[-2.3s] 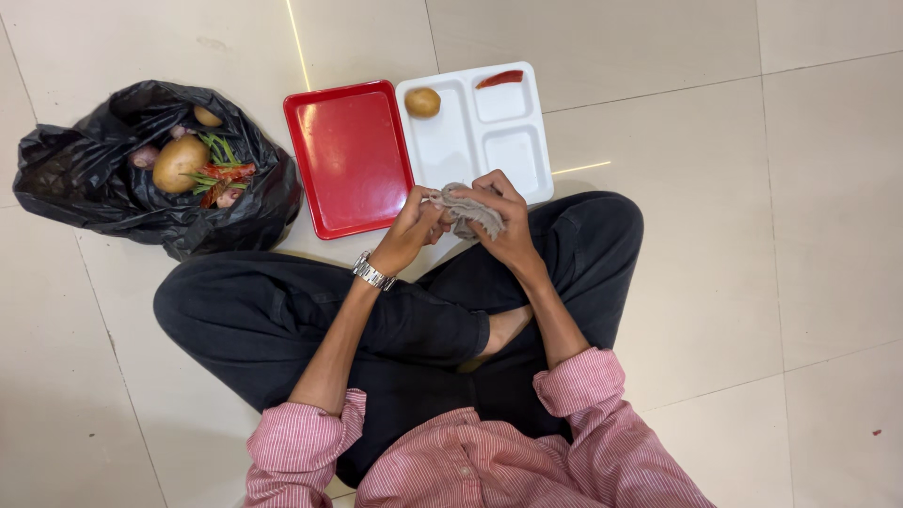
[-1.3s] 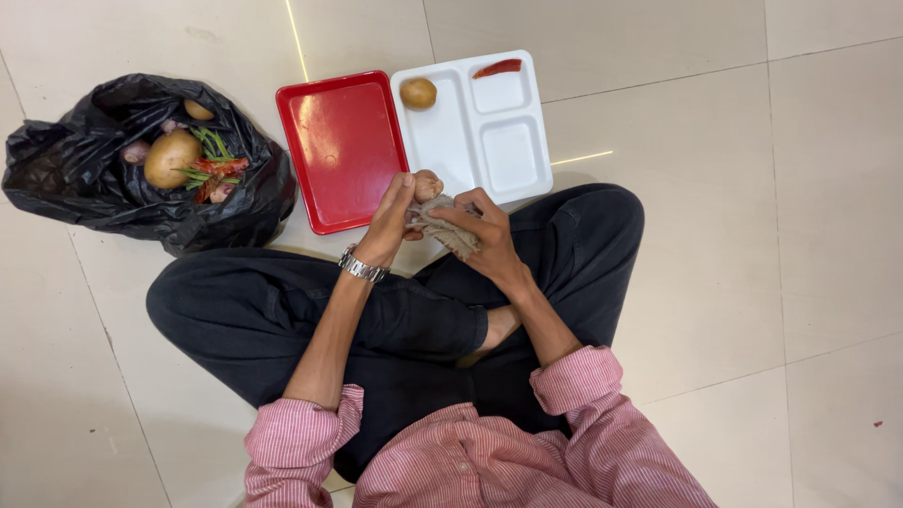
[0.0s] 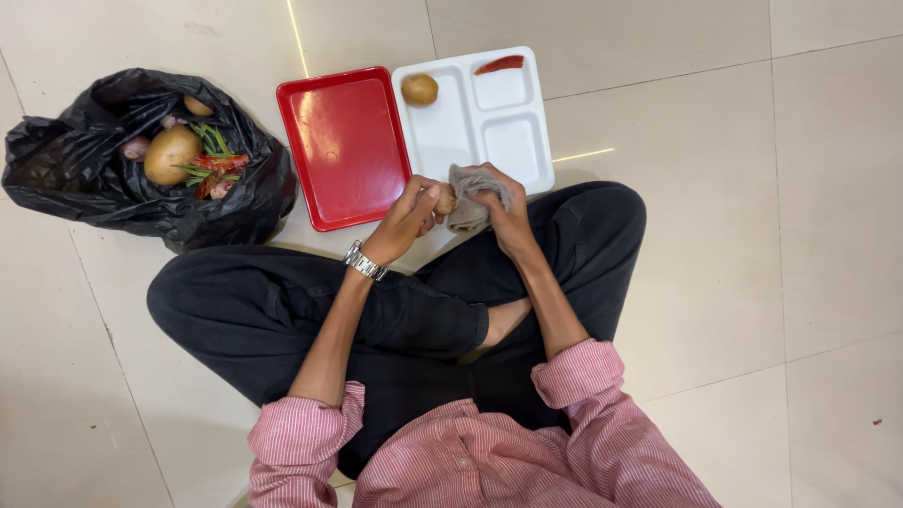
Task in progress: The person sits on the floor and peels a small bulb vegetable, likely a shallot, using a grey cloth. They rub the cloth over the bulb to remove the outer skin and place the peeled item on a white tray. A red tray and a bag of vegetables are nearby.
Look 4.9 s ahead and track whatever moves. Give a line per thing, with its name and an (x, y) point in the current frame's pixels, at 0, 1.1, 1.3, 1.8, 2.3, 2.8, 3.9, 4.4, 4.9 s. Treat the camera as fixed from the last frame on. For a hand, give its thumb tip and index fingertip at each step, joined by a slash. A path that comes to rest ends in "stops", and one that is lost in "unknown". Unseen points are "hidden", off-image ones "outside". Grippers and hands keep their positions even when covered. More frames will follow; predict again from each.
small pinkish shallot: (442, 198) (447, 196) (437, 191) (431, 183) (427, 180) (418, 175) (422, 181) (342, 161) (382, 179)
grey cloth: (474, 196) (477, 186) (471, 191) (454, 212) (443, 222) (460, 202) (457, 203) (467, 195) (461, 194)
black plastic bag of vegetables: (152, 159) (152, 159) (152, 159) (152, 159) (152, 159) (152, 159) (152, 159) (152, 159) (180, 154)
left hand: (434, 190)/(441, 195) (448, 201)/(444, 179) (440, 195)/(440, 179) (424, 185)/(431, 176) (418, 176)/(425, 175) (405, 170)/(414, 162) (420, 177)/(411, 173) (354, 161)/(342, 155) (332, 191)/(314, 197)
right hand: (472, 192)/(463, 176) (465, 189)/(462, 168) (461, 204)/(460, 170) (440, 224)/(440, 189) (435, 234)/(428, 199) (447, 206)/(455, 182) (446, 207)/(452, 184) (459, 190)/(462, 183) (452, 191)/(453, 184)

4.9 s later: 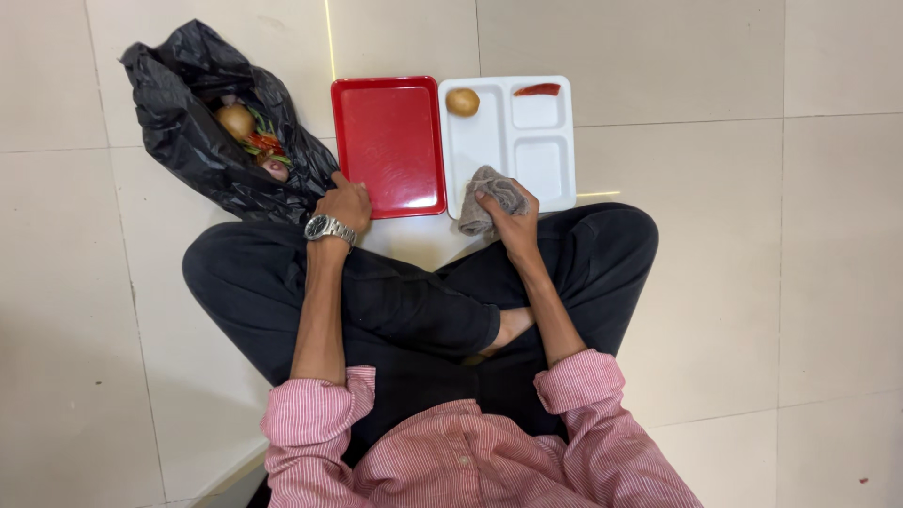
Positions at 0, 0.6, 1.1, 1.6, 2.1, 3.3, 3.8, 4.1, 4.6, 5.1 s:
small pinkish shallot: (415, 175) (455, 198) (452, 181) (463, 197) (451, 183) (452, 187) (461, 197) stops
grey cloth: (487, 198) (483, 198) (481, 204) (491, 195) (470, 213) (480, 210) (485, 195) (485, 199) stops
left hand: (361, 183)/(342, 188) (456, 198)/(450, 189) (453, 174)/(447, 182) (462, 181)/(460, 188) (443, 172)/(443, 182) (449, 174)/(451, 184) (458, 182)/(452, 193) (458, 183)/(452, 193) (456, 177)/(452, 189) (458, 184)/(455, 195)
right hand: (479, 194)/(480, 188) (476, 194)/(473, 189) (469, 200)/(472, 197) (479, 192)/(483, 178) (462, 228)/(463, 194) (473, 223)/(474, 189) (467, 210)/(473, 177) (461, 213)/(474, 177) (469, 213)/(479, 179) (462, 215)/(470, 185)

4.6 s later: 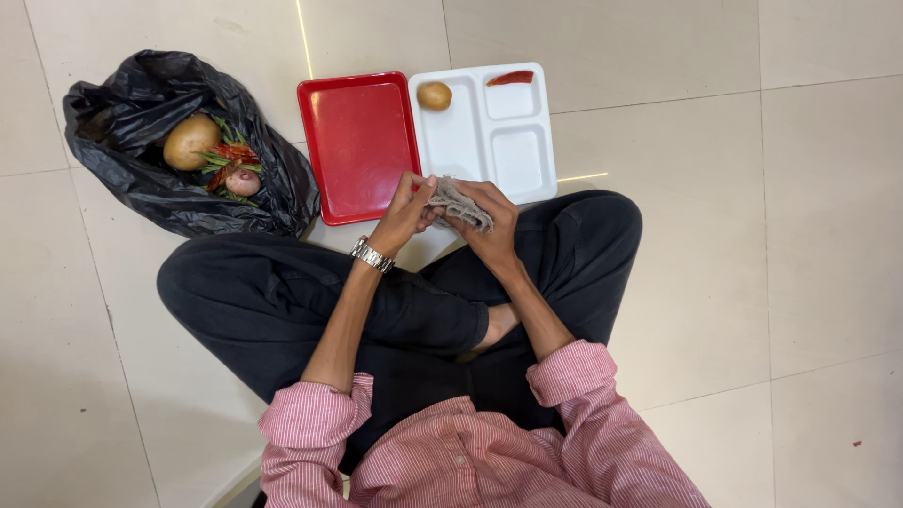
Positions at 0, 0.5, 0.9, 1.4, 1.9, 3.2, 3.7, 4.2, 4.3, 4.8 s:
grey cloth: (459, 203) (463, 205) (462, 207) (474, 192) (465, 197) (463, 194) (463, 200) stops
right hand: (448, 215)/(455, 181) (440, 218)/(446, 186) (443, 214)/(449, 187) (464, 188)/(463, 182) (443, 214)/(449, 175) stops

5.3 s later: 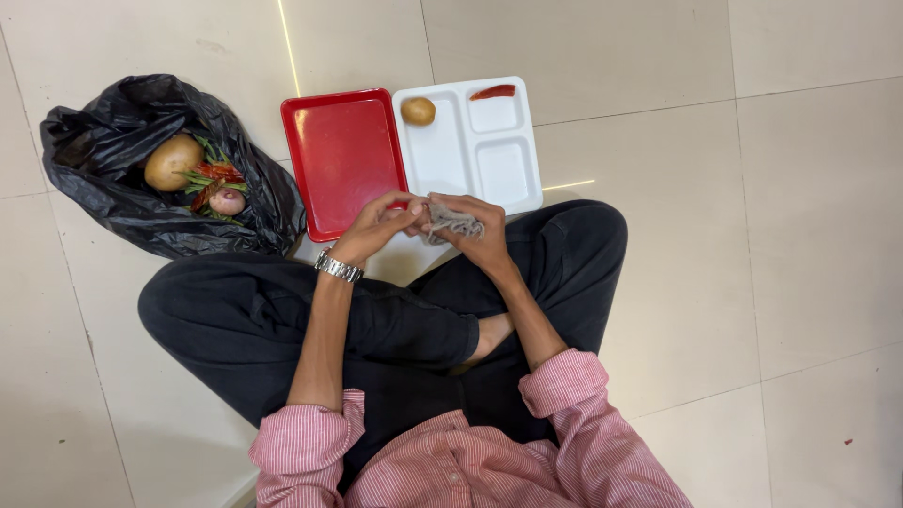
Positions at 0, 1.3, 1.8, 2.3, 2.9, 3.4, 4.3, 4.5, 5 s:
small pinkish shallot: (420, 214) (421, 196) (421, 203) (424, 196) (437, 208) (421, 178) (411, 190) (413, 192) (416, 195)
grey cloth: (451, 220) (457, 207) (452, 212) (463, 204) (472, 201) (465, 187) (435, 199) (437, 200) (443, 207)
left hand: (417, 209)/(423, 204) (415, 195)/(414, 191) (426, 205)/(426, 192) (420, 198)/(415, 190) (447, 215)/(425, 197) (410, 180)/(406, 170) (418, 194)/(404, 179) (421, 199)/(408, 178) (423, 208)/(416, 180)
right hand: (433, 229)/(434, 195) (432, 212)/(441, 188) (428, 223)/(434, 188) (444, 204)/(448, 182) (461, 210)/(463, 191) (469, 174)/(465, 168) (449, 182)/(427, 167) (445, 184)/(426, 170) (439, 203)/(433, 180)

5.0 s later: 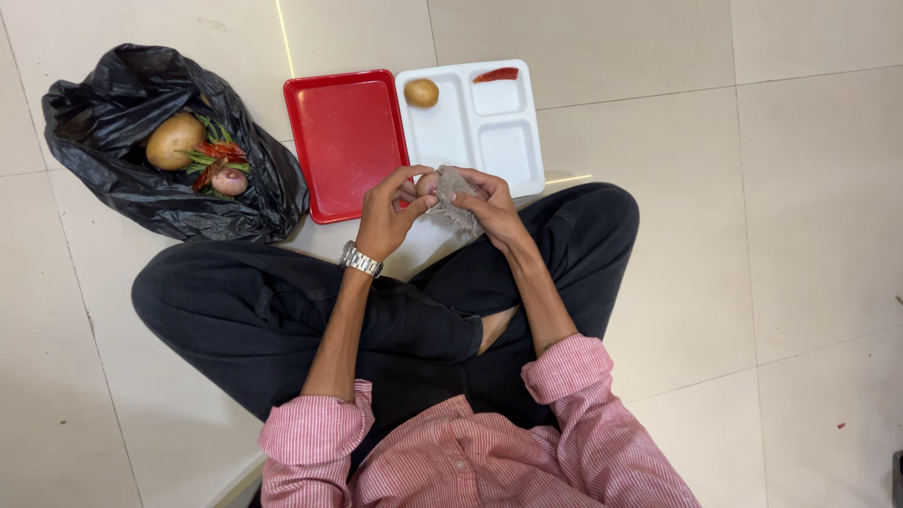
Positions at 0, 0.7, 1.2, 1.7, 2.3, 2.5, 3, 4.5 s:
left hand: (436, 200)/(429, 171) (437, 207)/(431, 173) (432, 191)/(422, 170) (438, 198)/(416, 175) (439, 198)/(421, 173) (425, 183)/(423, 181) (423, 186)/(419, 180) (430, 189)/(429, 187)

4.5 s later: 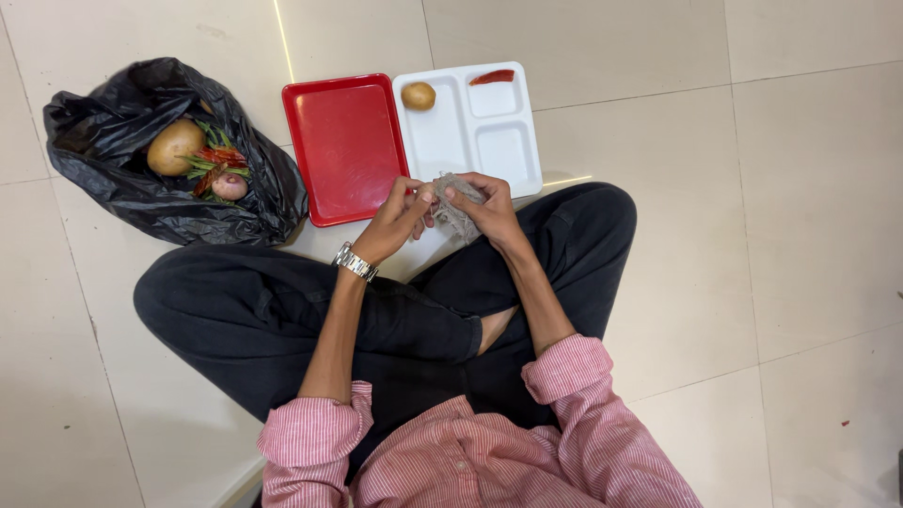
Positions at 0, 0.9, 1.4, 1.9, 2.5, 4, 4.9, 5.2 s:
left hand: (427, 195)/(426, 193) (429, 198)/(418, 184) (432, 199)/(424, 180) (429, 195)/(415, 176) (426, 206)/(419, 183) (425, 190)/(410, 174) (423, 187)/(411, 168) (427, 189)/(415, 168)
right hand: (447, 191)/(443, 182) (441, 196)/(445, 172) (439, 198)/(436, 172) (441, 190)/(438, 177) (436, 212)/(434, 178) (437, 189)/(430, 168) (454, 177)/(446, 160) (447, 179)/(444, 175)

